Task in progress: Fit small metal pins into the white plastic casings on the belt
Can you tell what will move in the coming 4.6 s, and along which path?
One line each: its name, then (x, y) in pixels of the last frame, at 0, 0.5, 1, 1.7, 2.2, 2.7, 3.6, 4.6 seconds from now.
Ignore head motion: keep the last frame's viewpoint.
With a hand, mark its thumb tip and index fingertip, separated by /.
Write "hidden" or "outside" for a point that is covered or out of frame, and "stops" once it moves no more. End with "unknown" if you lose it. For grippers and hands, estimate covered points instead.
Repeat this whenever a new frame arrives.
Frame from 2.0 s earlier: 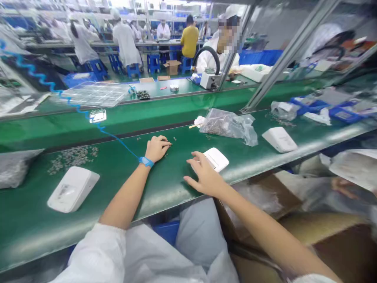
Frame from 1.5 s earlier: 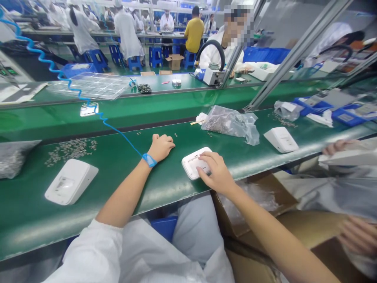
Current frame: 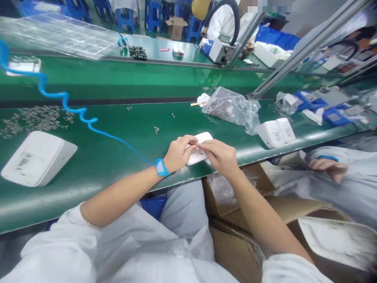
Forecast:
white plastic casing: (199, 149) (199, 155) (201, 165) (200, 162) (200, 161) (200, 162) (199, 166) (258, 139)
left hand: (194, 145)/(197, 142) (189, 146)/(192, 147) (195, 151)/(195, 154) (193, 152)/(190, 153) (193, 152)/(191, 152) (194, 152)/(192, 151) (198, 170)/(196, 169) (108, 164)/(104, 163)
right hand: (204, 148)/(197, 147) (207, 146)/(204, 148) (201, 154)/(201, 157) (203, 154)/(200, 157) (203, 154)/(200, 158) (205, 151)/(201, 152) (202, 155)/(196, 156) (236, 139)/(248, 134)

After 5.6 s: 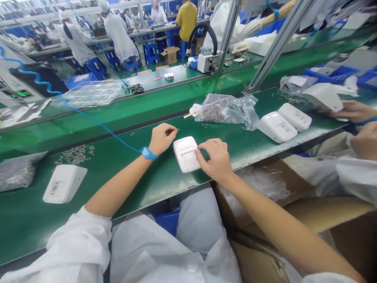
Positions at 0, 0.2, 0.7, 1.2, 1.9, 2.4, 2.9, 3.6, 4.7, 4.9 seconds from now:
white plastic casing: (187, 154) (190, 155) (188, 153) (194, 169) (202, 177) (201, 176) (200, 177) (201, 177) (198, 174) (198, 174)
left hand: (175, 131)/(177, 133) (198, 146)/(196, 147) (186, 155)/(183, 154) (186, 164)/(185, 157) (184, 165)/(186, 167) (186, 167)/(185, 167) stops
right hand: (196, 150)/(197, 150) (197, 149)/(198, 145) (199, 151)/(193, 149) (194, 158)/(193, 160) (187, 165)/(189, 167) (186, 165)/(189, 165) (193, 166)/(186, 164) stops

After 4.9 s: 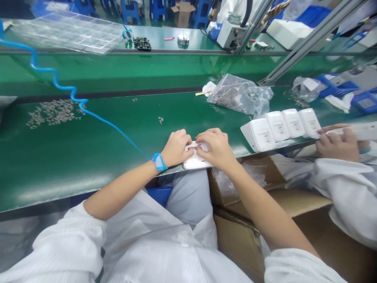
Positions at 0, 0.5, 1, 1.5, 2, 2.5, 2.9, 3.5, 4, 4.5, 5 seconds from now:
white plastic casing: (197, 156) (244, 138) stops
white plastic casing: hidden (155, 148) (155, 145) (155, 145) (158, 143) (158, 138) (158, 139) (160, 142) (160, 142) (146, 134) (152, 137)
left hand: (190, 147)/(189, 147) (142, 154)/(137, 146) (132, 118)/(130, 122) (136, 128)/(133, 132) (139, 132)/(139, 124) (143, 136)/(138, 131) (142, 136)/(136, 132) (74, 109)/(80, 109) (78, 118)/(80, 122) (107, 122)/(107, 128) (150, 125)/(152, 126)
right hand: (199, 147)/(196, 143) (201, 139)/(201, 137) (151, 103)/(154, 101) (134, 101)/(133, 102) (145, 116)/(146, 111) (163, 123)/(166, 123) (154, 125)/(163, 118) (175, 114)/(174, 113) (179, 110)/(179, 108) (150, 121)/(144, 116) (161, 142)/(156, 140)

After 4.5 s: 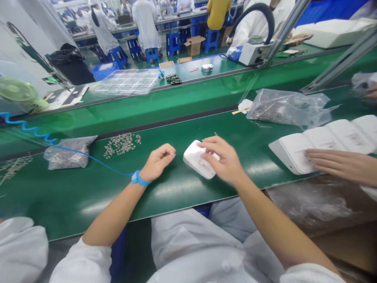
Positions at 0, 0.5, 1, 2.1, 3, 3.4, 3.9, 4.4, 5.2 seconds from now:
white plastic casing: (201, 159) (206, 161) (203, 168) (206, 168) (207, 169) (302, 153) (324, 150) stops
white plastic casing: hidden hidden hidden hidden hidden (171, 176) (226, 169) (214, 177) (207, 178)
left hand: (170, 151)/(167, 155) (209, 151)/(209, 151) (201, 156)/(203, 154) (202, 155)/(203, 155) (203, 156)/(203, 156) (163, 167)/(177, 161) (204, 160)/(198, 159) (201, 167)/(201, 165) (197, 163)/(200, 166)
right hand: (210, 148)/(204, 144) (224, 167)/(221, 166) (213, 158)/(209, 156) (214, 162)/(210, 161) (213, 162)/(210, 158) (263, 159)/(273, 152) (235, 157)/(234, 158) (220, 134)/(220, 136) (206, 165)/(203, 170)

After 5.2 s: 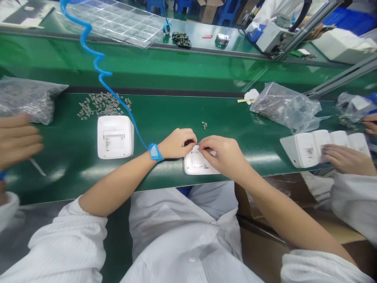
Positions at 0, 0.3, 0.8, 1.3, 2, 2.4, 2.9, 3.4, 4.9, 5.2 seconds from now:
left hand: (193, 143)/(195, 147) (192, 144)/(194, 147) (194, 150)/(191, 147) (194, 151)/(190, 147) (194, 150)/(191, 148) (195, 151)/(191, 148) (196, 151)/(191, 149) (195, 150)/(192, 151) stops
right hand: (204, 147)/(200, 152) (200, 152)/(199, 155) (202, 152)/(200, 149) (203, 152)/(200, 152) (207, 161)/(205, 167) (205, 162)/(203, 168) (207, 163)/(205, 169) (206, 159)/(216, 163) (206, 175)/(207, 166) (206, 176)/(203, 165)

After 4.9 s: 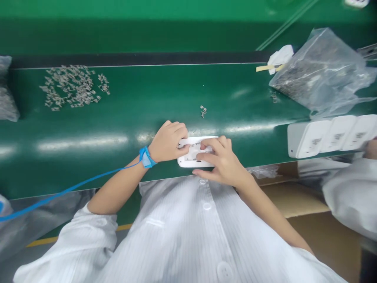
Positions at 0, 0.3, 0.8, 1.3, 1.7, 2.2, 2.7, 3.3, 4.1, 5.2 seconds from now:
white plastic casing: (198, 153) (198, 151) (197, 150) (243, 134) (181, 151) (182, 151) (183, 152) (178, 154) (179, 154) (182, 152)
left hand: (187, 143)/(183, 142) (187, 142)/(182, 141) (185, 143)/(180, 143) (113, 154)/(107, 154) (176, 143)/(173, 134) (168, 144)/(170, 138) (165, 142)/(170, 139) (166, 141)/(171, 142) (166, 142)/(169, 144) (174, 146)/(173, 144)
right hand: (194, 171)/(197, 160) (193, 172)/(193, 159) (197, 169)/(197, 161) (208, 152)/(225, 139) (211, 111)/(209, 112) (206, 103)/(205, 106) (217, 104)/(209, 108) (179, 145)/(177, 151) (175, 140)/(175, 140) (181, 150)/(185, 159)

